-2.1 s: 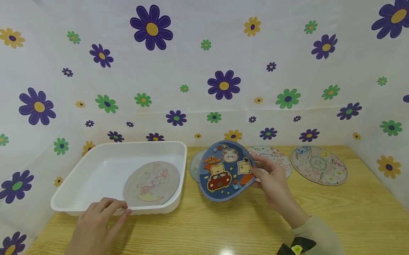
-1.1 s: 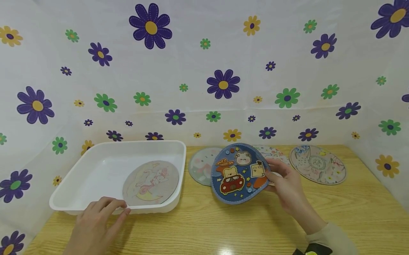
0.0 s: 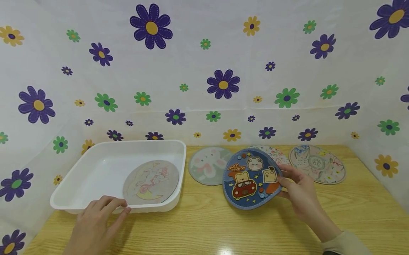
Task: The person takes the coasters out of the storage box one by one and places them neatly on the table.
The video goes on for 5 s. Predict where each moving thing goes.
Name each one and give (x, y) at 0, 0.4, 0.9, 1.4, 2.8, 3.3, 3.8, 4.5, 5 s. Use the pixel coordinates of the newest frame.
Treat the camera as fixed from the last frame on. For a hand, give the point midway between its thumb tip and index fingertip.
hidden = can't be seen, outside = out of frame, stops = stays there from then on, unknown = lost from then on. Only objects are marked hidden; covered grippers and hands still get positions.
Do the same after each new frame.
blue cartoon coaster with red car: (252, 178) (258, 180) (266, 181) (274, 185) (300, 194) (308, 198) (313, 201) (313, 205) (310, 205)
right hand: (266, 168) (271, 170) (279, 172) (287, 176) (313, 186) (321, 190) (326, 194) (328, 199) (325, 201)

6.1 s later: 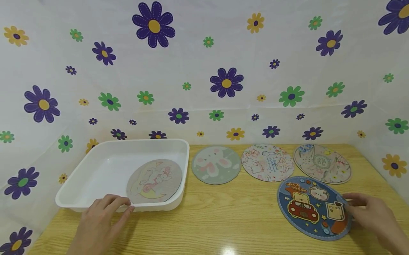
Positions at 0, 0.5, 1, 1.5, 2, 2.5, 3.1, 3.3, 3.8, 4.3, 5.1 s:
right hand: (329, 197) (331, 199) (328, 195) (319, 188) (301, 190) (286, 190) (275, 191) (272, 192) (264, 187) (256, 183) (245, 181)

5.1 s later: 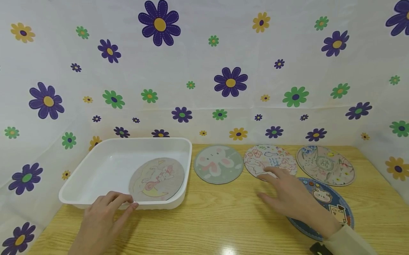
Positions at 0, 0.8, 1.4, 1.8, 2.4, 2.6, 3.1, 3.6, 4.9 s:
right hand: (248, 181) (238, 180) (228, 178) (220, 178) (207, 177) (201, 176) (188, 175) (174, 174) (156, 174)

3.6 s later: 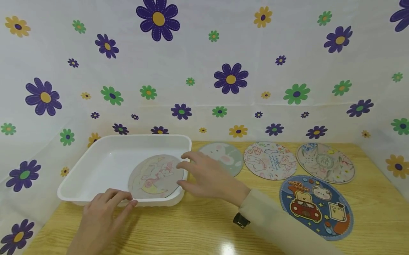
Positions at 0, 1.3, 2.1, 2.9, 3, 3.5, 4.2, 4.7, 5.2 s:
right hand: (173, 172) (155, 171) (156, 170) (155, 161) (156, 160) (160, 161) (155, 160) (152, 157) (160, 153)

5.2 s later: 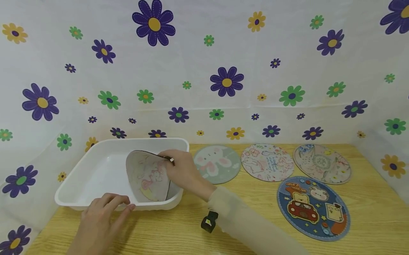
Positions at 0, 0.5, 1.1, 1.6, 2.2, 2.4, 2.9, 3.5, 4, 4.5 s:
pale pink unicorn and moon coaster: (150, 176) (164, 172) (177, 171) (182, 169) (185, 170) (188, 171) (193, 174) (199, 176) (208, 178) (216, 180)
right hand: (158, 156) (176, 157) (190, 158) (198, 157) (203, 159) (205, 160) (210, 161) (218, 163) (226, 165) (233, 167)

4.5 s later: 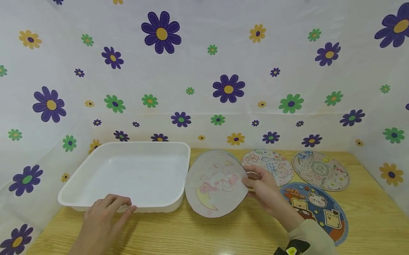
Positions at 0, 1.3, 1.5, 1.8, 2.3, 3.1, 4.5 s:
pale pink unicorn and moon coaster: (217, 183) (236, 199) (239, 201) (242, 206) (245, 212) (247, 214) (250, 217)
right hand: (234, 171) (249, 181) (250, 183) (254, 186) (257, 192) (260, 198) (261, 202)

